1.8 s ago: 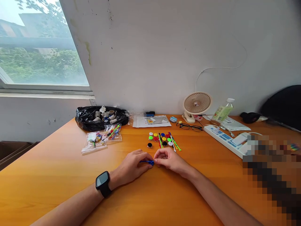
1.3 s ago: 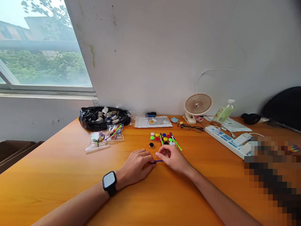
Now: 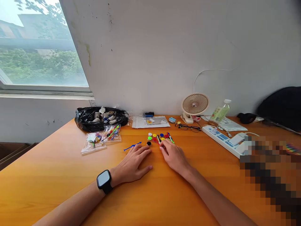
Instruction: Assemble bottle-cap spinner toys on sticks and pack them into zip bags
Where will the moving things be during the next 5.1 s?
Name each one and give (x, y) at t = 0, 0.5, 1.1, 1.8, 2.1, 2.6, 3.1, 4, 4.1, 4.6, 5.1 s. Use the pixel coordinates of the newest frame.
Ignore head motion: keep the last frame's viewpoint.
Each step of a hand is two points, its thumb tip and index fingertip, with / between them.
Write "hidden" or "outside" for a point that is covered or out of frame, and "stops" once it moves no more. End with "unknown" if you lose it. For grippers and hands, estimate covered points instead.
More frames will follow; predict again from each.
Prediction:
red arrow stick: hidden (159, 143) (152, 148) (148, 158) (147, 159) (146, 160) (149, 155) (126, 146) stops
red round cap: (155, 139) (155, 139) (150, 152) (150, 160) (149, 160) (147, 160) (146, 158) (128, 144) stops
white arrow stick: hidden (157, 143) (157, 143) (157, 143) (157, 143) (158, 145) (158, 145) (155, 143) (159, 140) (153, 133) (153, 134)
left hand: (152, 168)/(155, 153) (153, 170)/(154, 150) (150, 163)/(151, 146) (149, 161)/(149, 159) (149, 162)/(149, 152) (149, 162)/(153, 152) (149, 159)/(152, 156) (151, 167)/(156, 154) (151, 164)/(152, 149) (153, 166)/(155, 144) (148, 157)/(146, 139)
right hand: (162, 146)/(161, 149) (162, 138)/(165, 138) (158, 144)/(161, 144) (147, 154)/(151, 157) (145, 154)/(152, 156) (151, 150)/(154, 150) (160, 145)/(158, 146) (159, 146)/(159, 148) (161, 143)/(160, 144) (159, 134)/(154, 135) (159, 135)/(154, 136)

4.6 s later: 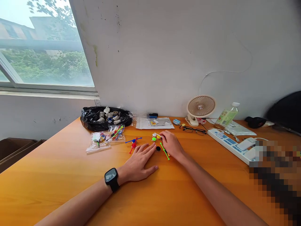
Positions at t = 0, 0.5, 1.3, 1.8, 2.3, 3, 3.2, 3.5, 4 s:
white arrow stick: (158, 135) (158, 136) (154, 138) (159, 153) (149, 161) (153, 162) (149, 157) (144, 148) (137, 145)
white round cap: (154, 135) (154, 135) (150, 139) (155, 159) (153, 159) (151, 162) (148, 157) hidden hidden
left hand: (157, 168)/(159, 146) (152, 159)/(150, 140) (150, 156)/(148, 139) (157, 167)/(156, 160) (158, 164)/(157, 160) (155, 163)/(153, 163) (150, 157)/(151, 157) (142, 148)/(147, 145) (150, 159)/(152, 148)
right hand: (163, 136)/(159, 137) (163, 137)/(159, 138) (160, 138)/(155, 140) (165, 151)/(163, 154) (158, 161)/(151, 158) (165, 152)/(163, 153) (166, 152)/(163, 151) (167, 152)/(165, 155) (167, 148)/(162, 146)

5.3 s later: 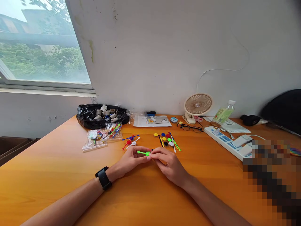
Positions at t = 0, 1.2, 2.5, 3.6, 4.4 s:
green arrow stick: (146, 153) (135, 143) stops
green round cap: (148, 154) (135, 144) stops
black arrow stick: (161, 142) (160, 141) (149, 155) (142, 146) (140, 139)
black round cap: (155, 146) (155, 146) (148, 155) (141, 150) (139, 141)
yellow arrow stick: (162, 141) hidden hidden (159, 152) (160, 137)
left hand: (152, 157)/(153, 153) (151, 159)/(155, 149) (153, 158)/(152, 155) (141, 147)/(144, 145) (148, 160)/(153, 153)
right hand: (154, 158)/(147, 159) (162, 146)/(161, 148) (156, 152)/(154, 151) (162, 151)/(158, 153) (168, 143)/(162, 142)

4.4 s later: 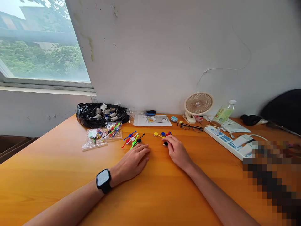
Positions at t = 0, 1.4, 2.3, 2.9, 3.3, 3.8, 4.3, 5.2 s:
blue arrow stick: (130, 136) (130, 136) (130, 136) (130, 136) (130, 136) (130, 136) (136, 141) (148, 152)
blue round cap: (131, 136) (131, 136) (131, 136) (131, 136) (131, 136) (131, 136) (138, 142) (152, 154)
red arrow stick: (128, 141) (128, 141) (128, 141) (128, 141) (128, 141) (128, 141) (133, 146) (141, 154)
red round cap: (128, 141) (128, 141) (128, 141) (128, 141) (128, 141) (128, 141) (133, 145) (142, 155)
white arrow stick: (132, 139) (132, 139) (132, 139) (132, 139) (132, 139) (132, 139) (139, 146) (148, 156)
white round cap: (133, 139) (133, 139) (133, 139) (133, 139) (133, 139) (133, 139) (139, 147) (148, 156)
green arrow stick: (135, 143) (135, 143) (135, 143) (135, 143) (135, 143) (135, 143) (140, 150) (148, 159)
green round cap: (135, 143) (135, 143) (135, 143) (135, 143) (135, 143) (135, 143) (141, 149) (143, 158)
black arrow stick: (140, 139) (140, 139) (140, 139) (140, 139) (140, 139) (140, 139) (145, 144) (157, 156)
black round cap: (139, 141) (139, 141) (139, 141) (139, 141) (139, 141) (139, 141) (145, 147) (156, 157)
yellow arrow stick: (160, 136) (158, 141) (161, 145) (148, 159) (149, 155) (151, 155) (153, 156) (151, 161)
yellow round cap: (156, 134) (153, 141) (159, 168) (149, 155) (149, 154) (150, 156) (150, 158) (151, 161)
left hand: (148, 159)/(153, 152) (149, 160)/(151, 142) (158, 174)/(165, 167) (155, 162)/(155, 155) (152, 157)/(154, 153) (151, 158)/(155, 149) (147, 155)/(149, 144) (149, 158)/(151, 146)
right hand: (168, 142)/(162, 141) (166, 145)/(158, 144) (166, 142)/(165, 140) (154, 156)/(152, 154) (155, 157)/(152, 155) (156, 155)/(155, 156) (155, 157)/(153, 155) (156, 163)/(153, 153)

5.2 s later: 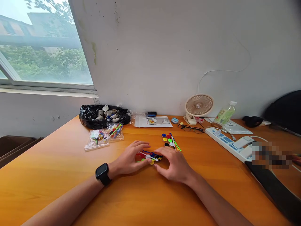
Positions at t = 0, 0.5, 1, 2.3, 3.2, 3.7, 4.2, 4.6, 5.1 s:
clear zip bag: hidden (139, 118) (156, 125) (155, 113) (144, 119) (150, 130) (154, 135) (146, 129) (136, 130)
left hand: (150, 159)/(152, 147) (139, 121)/(138, 120) (148, 112)/(147, 110) (140, 108)/(138, 116) (134, 108)/(142, 111) (154, 146)/(158, 137) (166, 154)/(168, 142) (150, 145)/(154, 134) (136, 139)/(138, 128)
right hand: (156, 164)/(153, 154) (160, 152)/(159, 151) (169, 126)/(174, 113) (176, 105)/(176, 104) (165, 121)/(154, 121) (160, 156)/(145, 142) unknown

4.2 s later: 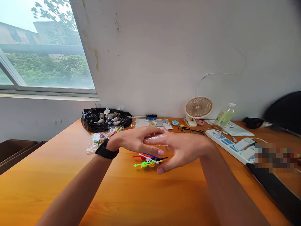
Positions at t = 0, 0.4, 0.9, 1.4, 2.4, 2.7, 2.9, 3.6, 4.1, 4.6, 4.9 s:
blue arrow stick: (151, 156) (151, 156) (151, 155) (158, 149) (158, 128) (158, 128) (158, 129) hidden hidden (131, 144) (131, 141)
blue round cap: (153, 157) (153, 157) (153, 157) (158, 149) hidden hidden hidden hidden hidden (131, 144) (131, 141)
red arrow stick: (141, 157) (141, 157) (141, 157) (147, 150) (153, 133) (153, 134) (153, 134) (147, 139) (140, 144) (131, 146) (131, 144)
red round cap: (143, 158) (143, 158) (143, 158) (147, 148) (154, 132) (154, 134) (154, 133) (147, 139) (140, 144) (129, 147) (131, 145)
white arrow stick: (149, 159) (149, 159) (148, 159) (154, 147) (157, 127) (157, 127) (158, 128) (159, 125) hidden hidden hidden
green arrow stick: (144, 164) (144, 164) (144, 164) (144, 164) (144, 164) (144, 164) (144, 164) (144, 164) (144, 164) (144, 163) (147, 151)
green round cap: (144, 164) (144, 164) (144, 164) (144, 164) (144, 164) (144, 164) (144, 164) (144, 164) (144, 164) (144, 164) (147, 151)
black arrow stick: (159, 159) (159, 159) (159, 159) (159, 159) (159, 159) (159, 159) (159, 159) (159, 159) (159, 159) (162, 165) (158, 162)
yellow arrow stick: (152, 163) (152, 163) (152, 163) (152, 163) (152, 163) (152, 163) (152, 163) (152, 163) (152, 163) (150, 161) (150, 154)
yellow round cap: (152, 164) (152, 164) (152, 164) (152, 164) (152, 164) (152, 164) (152, 164) (152, 164) (152, 164) (151, 162) (152, 153)
clear zip bag: (154, 137) (146, 132) (137, 133) (138, 127) (144, 134) (146, 136) (147, 137) (148, 139) (141, 136) (135, 142) (135, 138)
left hand: (165, 156)/(167, 144) (151, 147)/(154, 137) (136, 142)/(138, 130) (134, 139)/(136, 127) (156, 145)/(153, 135) (159, 145)/(157, 135) (159, 144)/(158, 135) (158, 141)/(162, 129) (151, 134)/(148, 122) (141, 138)/(141, 133) (141, 135)/(139, 126)

